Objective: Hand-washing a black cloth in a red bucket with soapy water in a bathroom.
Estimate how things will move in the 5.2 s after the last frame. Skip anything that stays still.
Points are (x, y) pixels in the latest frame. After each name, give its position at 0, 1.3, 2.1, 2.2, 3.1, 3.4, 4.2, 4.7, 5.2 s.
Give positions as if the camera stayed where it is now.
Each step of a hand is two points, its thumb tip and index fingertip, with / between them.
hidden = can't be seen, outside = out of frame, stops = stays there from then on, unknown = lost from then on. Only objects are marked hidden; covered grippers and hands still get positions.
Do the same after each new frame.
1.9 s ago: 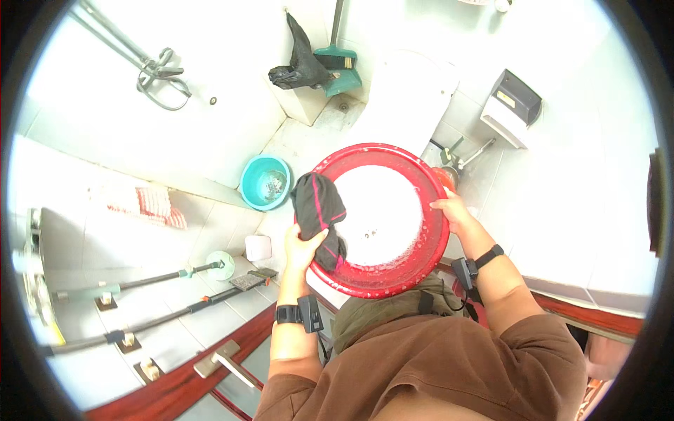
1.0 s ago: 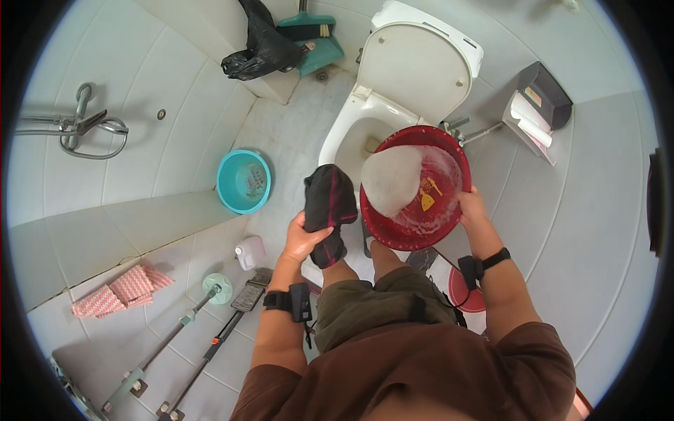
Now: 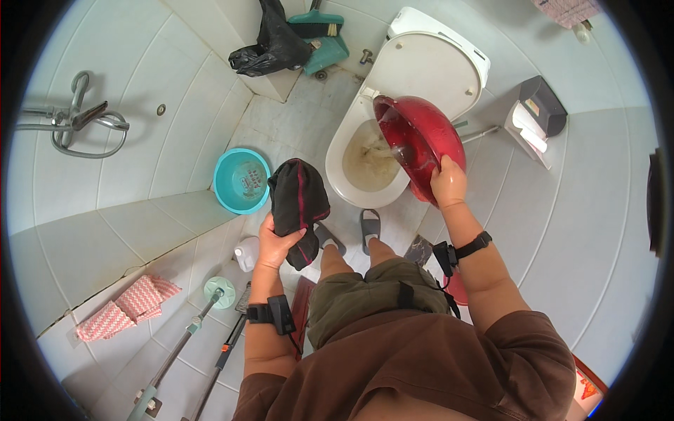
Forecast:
red plastic basin: (421, 145) (321, 180) (203, 181) (213, 177) (191, 156) (187, 156) (192, 156) (189, 165) (185, 168)
black cloth with pink stripe: (298, 205) (321, 192) (202, 189) (213, 185) (193, 162) (189, 161) (195, 163) (192, 181) (187, 176)
chrome faucet lever: (92, 113) (92, 113) (92, 113) (92, 113) (87, 117) (88, 118) (86, 125) stops
left hand: (305, 231)/(294, 212) (313, 202)/(294, 189) (218, 232)/(211, 223) (217, 232)/(209, 222) (204, 212)/(193, 208) (202, 208)/(191, 205) (202, 215)/(191, 210) (191, 223)/(183, 216) (181, 226)/(177, 218)
right hand: (436, 168)/(442, 164) (393, 170)/(387, 151) (201, 124)/(206, 107) (187, 121)/(191, 103) (123, 108)/(129, 103) (133, 109)/(134, 109) (155, 129)/(155, 132) (162, 154)/(164, 148) (413, 50)/(417, 46)

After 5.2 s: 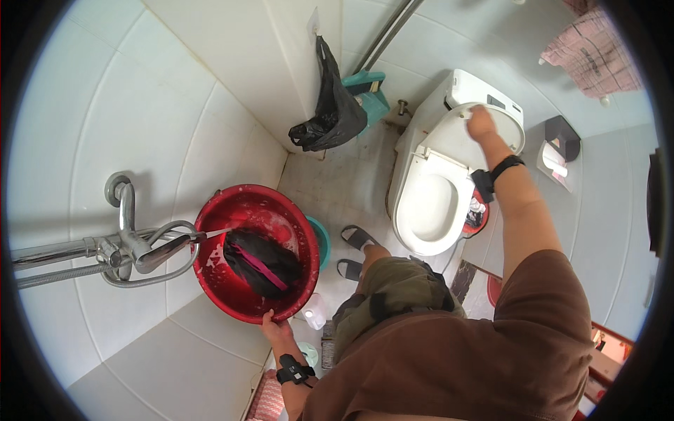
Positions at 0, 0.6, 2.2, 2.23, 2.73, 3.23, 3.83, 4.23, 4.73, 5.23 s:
red plastic basin: (257, 254) (251, 257) (271, 241) (272, 240) (272, 238) (265, 250) (253, 265) (243, 273) (241, 279) (238, 283)
black cloth with pink stripe: (261, 262) (256, 265) (272, 247) (272, 246) (271, 245) (268, 258) (258, 272) (252, 281) (249, 286) (246, 290)
white toilet lid: (475, 137) (445, 154) (390, 256) stops
left hand: (271, 313)/(259, 304) (274, 312)/(257, 309) (240, 284)/(237, 281) (238, 283)/(236, 280) (235, 279)/(233, 280) (244, 298)/(241, 299) (251, 314)/(245, 314) (250, 321)/(244, 322) (250, 327)/(243, 328) (249, 328)/(241, 329)
right hand: (468, 119)/(467, 111) (471, 182)/(478, 183) (327, 216)/(314, 200) (327, 215)/(315, 199) (327, 208)/(314, 193) (301, 199)/(289, 186) (239, 213)/(248, 176) (217, 223)/(226, 186) (208, 221)/(216, 196) (198, 223)/(207, 210)

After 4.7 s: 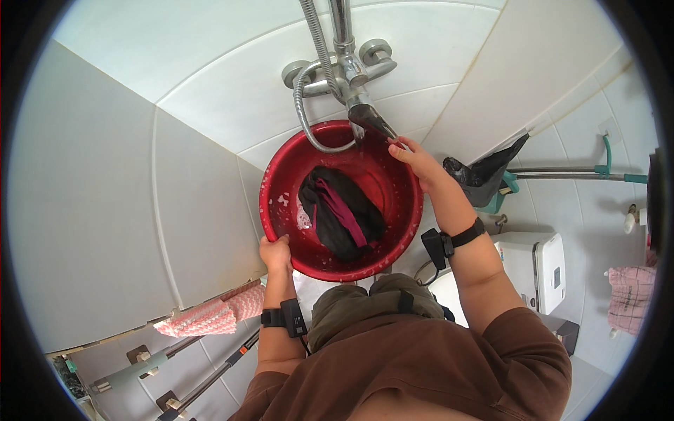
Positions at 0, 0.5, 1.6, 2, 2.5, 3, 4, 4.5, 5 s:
right hand: (391, 146)/(396, 138) (393, 140)/(385, 138) stops

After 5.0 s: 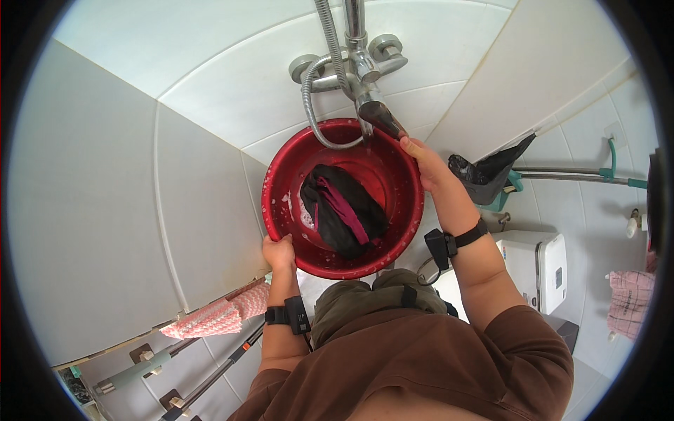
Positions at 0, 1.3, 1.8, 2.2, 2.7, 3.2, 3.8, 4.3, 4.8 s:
red plastic basin: (343, 199) (343, 200) (343, 200) (343, 199) (343, 199) (343, 200) (343, 200) (342, 198) (362, 212)
black cloth with pink stripe: (342, 209) (342, 210) (342, 210) (342, 210) (342, 211) (343, 211) (342, 210) (341, 210) (360, 216)
left hand: (289, 235)/(283, 229) (290, 235)/(283, 230) (289, 236)/(282, 229) (290, 236)/(283, 229) (290, 237)/(284, 231) (290, 236)/(283, 230) (290, 237)/(283, 230) (290, 236)/(284, 231) (304, 232)/(299, 227)
right hand: (404, 136)/(391, 139) (403, 136)/(393, 136) (403, 136)/(392, 136) (404, 135)/(391, 136) (403, 135)/(392, 138) (403, 136)/(392, 137) (404, 135)/(392, 138) (402, 125)/(390, 138) (429, 177)/(428, 178)

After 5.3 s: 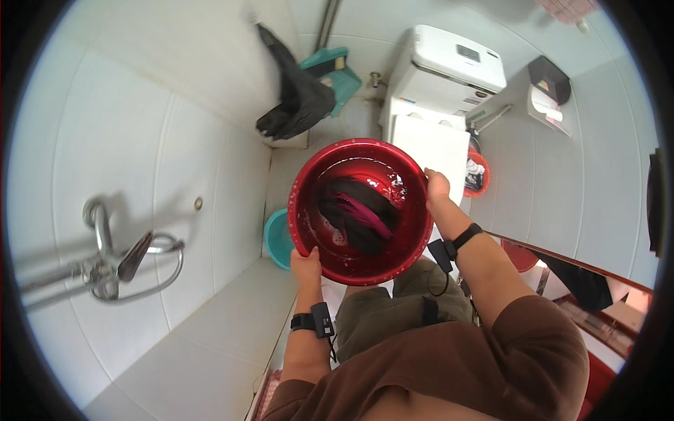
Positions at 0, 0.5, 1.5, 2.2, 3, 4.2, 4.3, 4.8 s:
red plastic basin: (361, 212) (430, 177) (432, 170) stops
black cloth with pink stripe: (357, 213) (430, 178) (427, 172) (426, 170) (417, 183) (429, 176) (428, 173) (415, 182)
left hand: (315, 248)/(307, 244) (386, 195)/(379, 192) (430, 196)/(425, 191) (419, 180)/(425, 173) (410, 172)/(424, 171) (437, 170)/(439, 171) (438, 170)/(438, 171) (404, 179)/(406, 185)
right hand: (425, 167)/(423, 171) (481, 168)/(479, 170) (438, 178)/(449, 170) (436, 183)/(440, 181) (434, 180)/(434, 172) (436, 156)/(441, 164) (438, 149)/(443, 154) (420, 179)/(421, 180)

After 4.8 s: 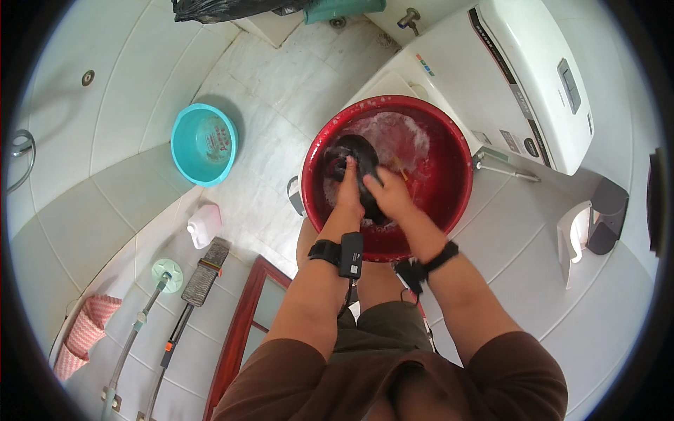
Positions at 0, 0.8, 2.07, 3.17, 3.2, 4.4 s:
black cloth with pink stripe: (360, 173) (389, 167) (388, 183) (403, 176) (402, 177) (390, 167)
left hand: (349, 159)/(352, 164) (380, 161)/(373, 137) (389, 180)/(379, 158) (405, 167)/(392, 174) (406, 175)/(391, 180) (389, 142)/(377, 142)
right hand: (364, 178)/(367, 178) (394, 175)/(400, 148) (394, 195)/(399, 170) (412, 200)/(420, 191) (411, 204)/(417, 196) (406, 159)/(411, 147)

